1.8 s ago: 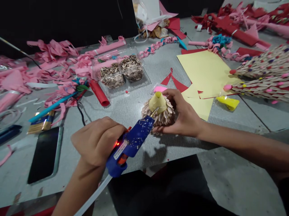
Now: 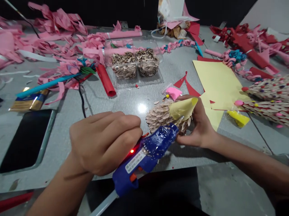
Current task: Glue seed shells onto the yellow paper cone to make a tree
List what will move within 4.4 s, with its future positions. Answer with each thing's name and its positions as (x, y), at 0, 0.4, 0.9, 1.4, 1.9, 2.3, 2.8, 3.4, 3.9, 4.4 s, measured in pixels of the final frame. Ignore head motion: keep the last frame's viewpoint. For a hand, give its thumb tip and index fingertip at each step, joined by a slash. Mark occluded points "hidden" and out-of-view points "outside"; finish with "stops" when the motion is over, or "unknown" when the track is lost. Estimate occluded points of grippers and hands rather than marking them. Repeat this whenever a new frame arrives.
blue hot glue gun: (145, 155) (140, 150) (141, 156) (134, 149) (135, 165) (131, 160) (94, 144) (110, 121) (119, 122) (119, 122)
yellow paper cone with seed shells: (173, 116) (174, 118) (173, 120) (174, 121) (172, 124) (172, 125) (171, 123) (173, 124) (173, 122) (172, 121)
left hand: (134, 132)/(139, 136) (131, 123)/(131, 131) (130, 130)/(135, 136) (125, 121)/(128, 131) (128, 139)/(136, 140) (122, 129)/(127, 139) (109, 120)/(112, 119) (91, 121)/(105, 112) (135, 59)/(132, 57) (135, 54)/(129, 51)
right hand: (169, 136)/(178, 102) (172, 136)/(178, 101) (175, 137)/(178, 102) (180, 139)/(179, 102) (185, 142)/(179, 101) (184, 141)/(177, 102) (179, 135)/(179, 99) (178, 138)/(179, 93) (178, 132)/(179, 95) (176, 131)/(177, 96)

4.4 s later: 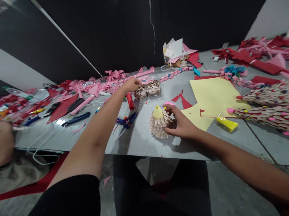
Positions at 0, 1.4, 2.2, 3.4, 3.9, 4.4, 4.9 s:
seed shell: hidden hidden hidden hidden (148, 113) (157, 122) (157, 121)
left hand: (145, 85)/(143, 83) (158, 127)/(160, 126) (153, 132)/(159, 128) (147, 83)/(149, 83) (145, 113)/(147, 113) (154, 125)/(158, 125) (154, 126)/(158, 125)
right hand: (164, 129)/(162, 106) (161, 133)/(162, 112) stops

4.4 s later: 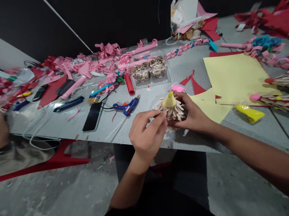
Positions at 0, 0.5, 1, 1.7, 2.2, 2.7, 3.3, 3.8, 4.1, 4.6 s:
seed shell: hidden hidden hidden hidden hidden hidden (150, 64) (162, 108) (165, 110) (168, 111)
left hand: (161, 115)/(168, 115) (162, 116)/(167, 115) (164, 114)/(169, 113) (147, 70)/(154, 68) (156, 67)/(159, 65) (153, 62)/(155, 60) (146, 68)/(149, 65) (158, 113)/(163, 115) (160, 115)/(165, 115) (162, 115)/(168, 116)

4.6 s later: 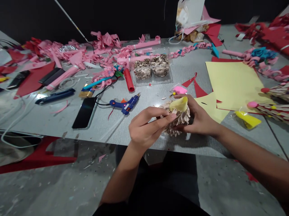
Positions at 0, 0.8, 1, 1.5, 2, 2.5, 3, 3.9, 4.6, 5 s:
yellow paper cone with seed shells: (177, 115) (177, 117) (179, 117) (179, 117) (181, 117) (176, 120) (174, 120) (173, 116) (175, 116) (178, 114)
seed shell: hidden hidden hidden hidden hidden hidden hidden hidden (163, 58) (172, 114)
left hand: (168, 117)/(176, 118) (162, 117)/(167, 115) (166, 118)/(173, 117) (164, 122)/(168, 127) (168, 121)/(173, 126) (161, 124)/(169, 127) (136, 62)/(134, 58) (157, 64)/(156, 61) (163, 60)/(159, 66) (174, 115)/(169, 119)
right hand: (173, 129)/(172, 98) (177, 133)/(172, 99) (178, 132)/(172, 100) (178, 132)/(172, 99) (177, 133)/(172, 98) (180, 134)/(172, 98) (185, 133)/(172, 97) (177, 128)/(170, 97) (184, 129)/(173, 94) (180, 130)/(176, 96)

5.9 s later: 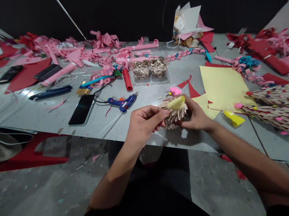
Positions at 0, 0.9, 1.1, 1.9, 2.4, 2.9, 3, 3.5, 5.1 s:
yellow paper cone with seed shells: (174, 112) (170, 114) stops
seed shell: hidden hidden hidden hidden hidden (158, 57) (158, 70) (161, 110) hidden
left hand: (172, 111)/(166, 116) (154, 68)/(153, 75) (156, 57)/(160, 58) (158, 63)/(158, 63) (153, 59)/(154, 59) (156, 59)/(156, 58) (158, 72)/(155, 72) (163, 110)/(161, 110) (158, 62)/(156, 59)

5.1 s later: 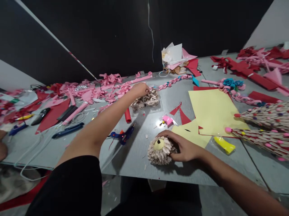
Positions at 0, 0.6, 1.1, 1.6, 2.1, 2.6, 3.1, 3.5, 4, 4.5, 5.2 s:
blue hot glue gun: (124, 134) (124, 134) (124, 134) (124, 134) (124, 134) (124, 134) (124, 134) (124, 134) (125, 134) (138, 124) (145, 146)
yellow paper cone with seed shells: (161, 150) (161, 149) (161, 146) (165, 145) (159, 147) (158, 146) (159, 145) (159, 145) (163, 147) (166, 143) (167, 144)
seed shell: hidden hidden (140, 108) (149, 155) (156, 160) (156, 161) (157, 159) (156, 158) hidden hidden hidden
left hand: (152, 93)/(150, 90) (154, 91)/(152, 89) (140, 111)/(140, 113) (148, 154)/(147, 159) (154, 157)/(153, 165) (155, 158)/(153, 165) (155, 157)/(154, 162) (155, 157)/(153, 164) (112, 148)/(119, 139) (132, 134)/(134, 127) (140, 145)/(140, 142)
right hand: (171, 157)/(157, 139) (172, 156)/(158, 138) (170, 155)/(161, 134) (171, 157)/(161, 138) (167, 161)/(160, 143) (166, 160)/(160, 144) (167, 161)/(160, 143) (167, 160)/(160, 142) (172, 159)/(163, 137) (175, 151)/(165, 130) (174, 151)/(164, 129)

